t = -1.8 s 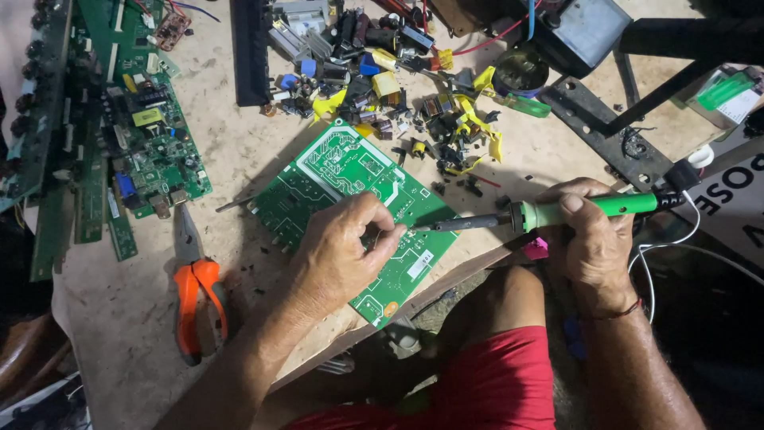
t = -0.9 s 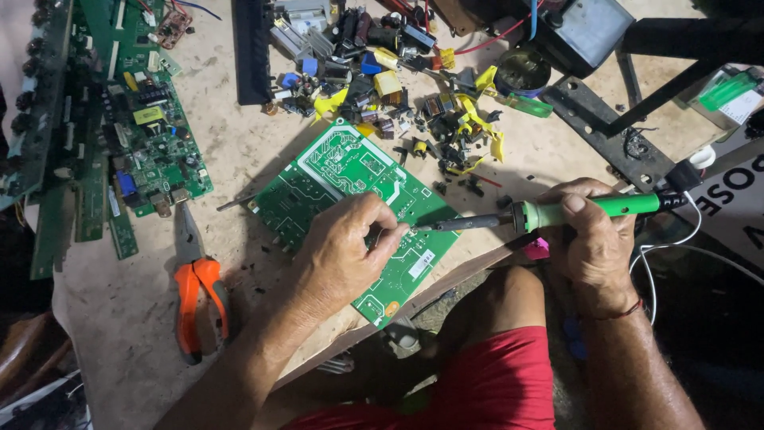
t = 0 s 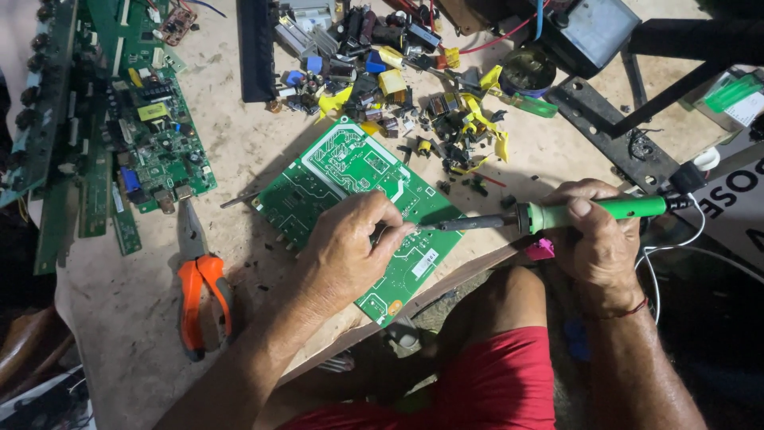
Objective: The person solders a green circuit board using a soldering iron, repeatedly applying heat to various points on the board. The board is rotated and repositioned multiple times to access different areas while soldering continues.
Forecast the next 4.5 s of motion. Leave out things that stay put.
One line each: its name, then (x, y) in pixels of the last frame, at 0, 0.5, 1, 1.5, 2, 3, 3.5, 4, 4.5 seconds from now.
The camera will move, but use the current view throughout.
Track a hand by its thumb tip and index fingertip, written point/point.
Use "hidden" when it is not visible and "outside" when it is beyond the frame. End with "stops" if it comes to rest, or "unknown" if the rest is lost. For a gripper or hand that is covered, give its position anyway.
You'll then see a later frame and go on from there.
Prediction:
green-handled soldering iron: (554, 216) (551, 232) (551, 262) (551, 264) (549, 264) stops
left hand: (411, 226)/(390, 230) (411, 225)/(388, 230) (409, 224)/(389, 230) (409, 225)/(389, 228) (408, 224)/(389, 228) (408, 227)/(390, 231) (395, 232)/(382, 228) (375, 233)/(378, 234) (389, 230)/(393, 219)
right hand: (576, 207)/(556, 201) (573, 235)/(555, 220) (567, 275)/(554, 258) (565, 275)/(553, 257) (570, 278)/(558, 260) (561, 279)/(550, 261) (561, 277)/(545, 258) stops

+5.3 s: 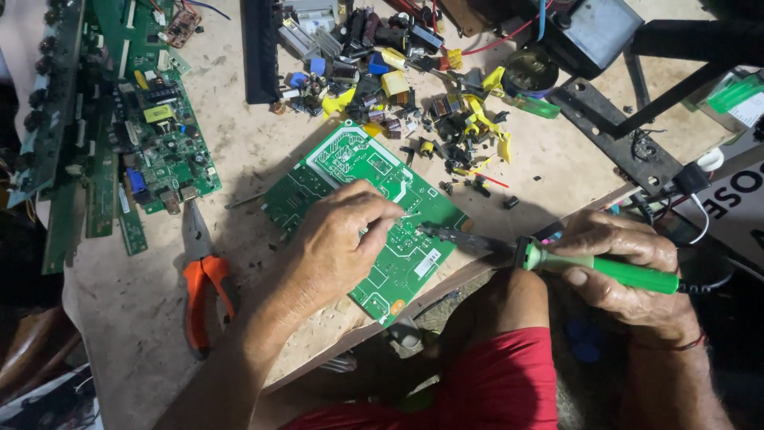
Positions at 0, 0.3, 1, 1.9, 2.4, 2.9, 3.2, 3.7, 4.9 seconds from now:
green-handled soldering iron: (550, 259) (551, 259) (557, 258) (551, 257) (544, 273) (549, 270) (552, 254) (550, 241) (548, 294)
right hand: (565, 270)/(552, 252) (565, 268)/(553, 254) (576, 267)/(562, 252) (569, 264)/(558, 247) (564, 299)/(550, 273) (565, 290)/(556, 264) (568, 275)/(561, 248) (571, 268)/(554, 238) (562, 314)/(555, 290)

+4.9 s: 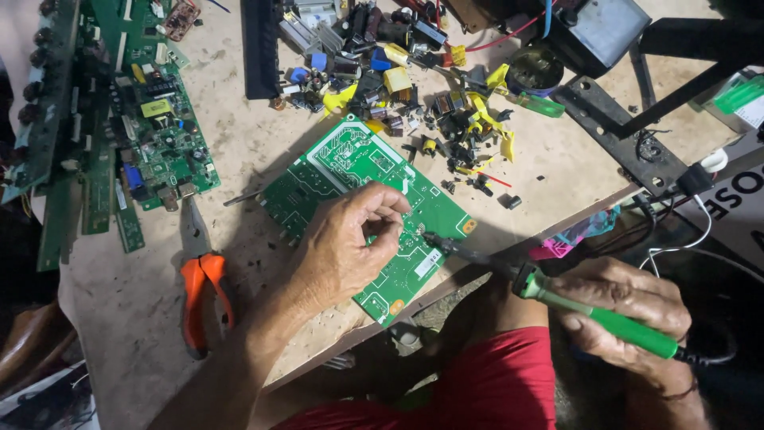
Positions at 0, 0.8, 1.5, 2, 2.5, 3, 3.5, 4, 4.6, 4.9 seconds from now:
green-handled soldering iron: (550, 295) (540, 310) (529, 321) (528, 327) (524, 328) (523, 328) (528, 332) (525, 332) (558, 311) (574, 315)
right hand: (565, 316)/(557, 292) (550, 335)/(548, 308) (532, 348)/(534, 318) (530, 357)/(528, 324) (527, 360)/(524, 327) (526, 357)/(524, 328) (531, 360)/(528, 336) (527, 359)/(521, 329) (573, 339)/(575, 310) (602, 337)/(594, 313)

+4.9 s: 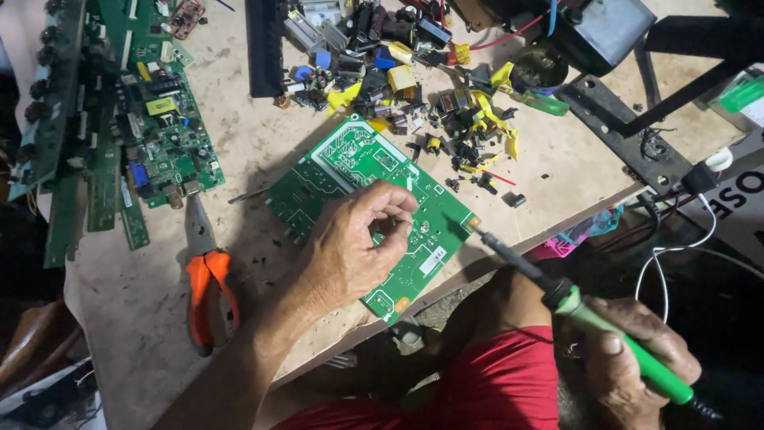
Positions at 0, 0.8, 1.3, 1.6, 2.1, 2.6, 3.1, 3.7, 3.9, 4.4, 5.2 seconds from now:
green-handled soldering iron: (579, 313) (542, 324) (535, 319) (536, 317) (537, 316) (538, 316) (538, 316) (538, 317) stops
right hand: (607, 335)/(599, 311) (562, 345)/(559, 321) (547, 337)/(546, 319) (550, 336)/(547, 318) (554, 334)/(550, 311) (554, 335)/(550, 310) (554, 335)/(548, 309) (552, 334)/(549, 309) (553, 337)/(548, 313) (555, 336)/(550, 310) (546, 336)/(542, 320)

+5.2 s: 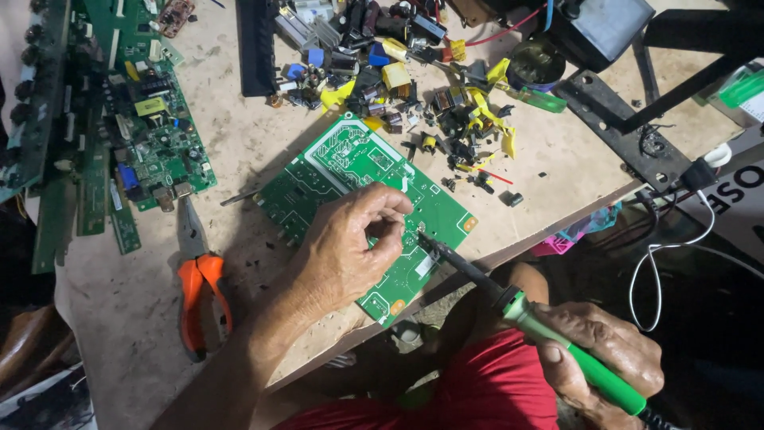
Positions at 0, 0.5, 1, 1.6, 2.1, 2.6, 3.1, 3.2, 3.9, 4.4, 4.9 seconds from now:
green-handled soldering iron: (531, 321) (528, 323) (526, 324) (526, 324) (526, 324) (526, 326) (530, 329) (533, 330) (517, 335) (512, 338) (619, 307)
left hand: (397, 228)/(408, 213) (398, 228)/(409, 213) (400, 226)/(409, 213) (401, 226)/(411, 213) (401, 227)/(411, 217) (403, 229)/(411, 220) (402, 227)/(409, 216) (400, 226)/(408, 213) (393, 220)/(403, 209) (391, 219)/(401, 207) (360, 189)/(364, 168)
right hand: (543, 337)/(539, 321) (536, 348)/(542, 328) (532, 350)/(540, 332) (533, 348)/(541, 330) (534, 347)/(540, 330) (533, 349)/(540, 328) (542, 349)/(547, 331) (546, 353)/(549, 330) (510, 380)/(509, 337) (510, 368)/(506, 347) (613, 316)/(631, 334)

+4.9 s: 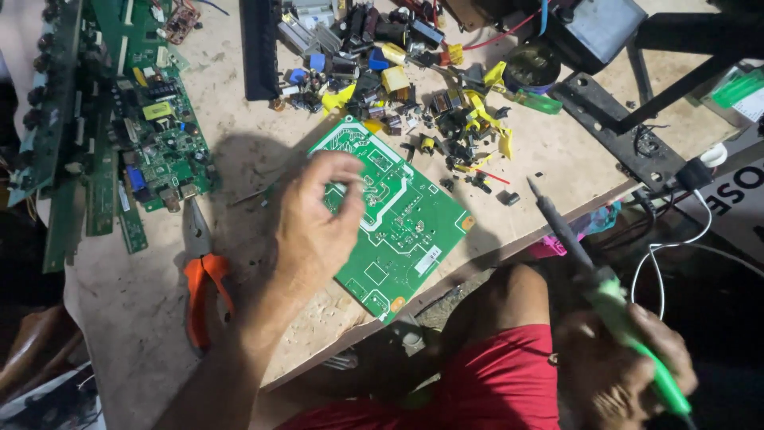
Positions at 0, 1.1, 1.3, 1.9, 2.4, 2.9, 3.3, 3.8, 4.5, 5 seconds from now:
green-handled soldering iron: (612, 302) (483, 221) (518, 252) (466, 289) (519, 282) (533, 304) (511, 279) (507, 271) stops
green circuit board with white markings: (368, 216) (355, 253) (349, 255) (352, 258) (351, 263) (349, 263) (350, 255) stops
left hand: (358, 188)/(362, 168) (274, 259)/(272, 236) (275, 270)/(277, 253) (312, 196)/(326, 175) (318, 193)/(325, 170) (380, 195)/(385, 183) stops
right hand: (607, 311)/(624, 328) (470, 265)/(473, 218) (513, 302)/(506, 248) (433, 345)/(455, 307) (513, 342)/(514, 301) (534, 329)/(524, 300) (519, 290)/(518, 272) (518, 280)/(516, 265) (511, 283)/(511, 259) (508, 282)/(512, 262)

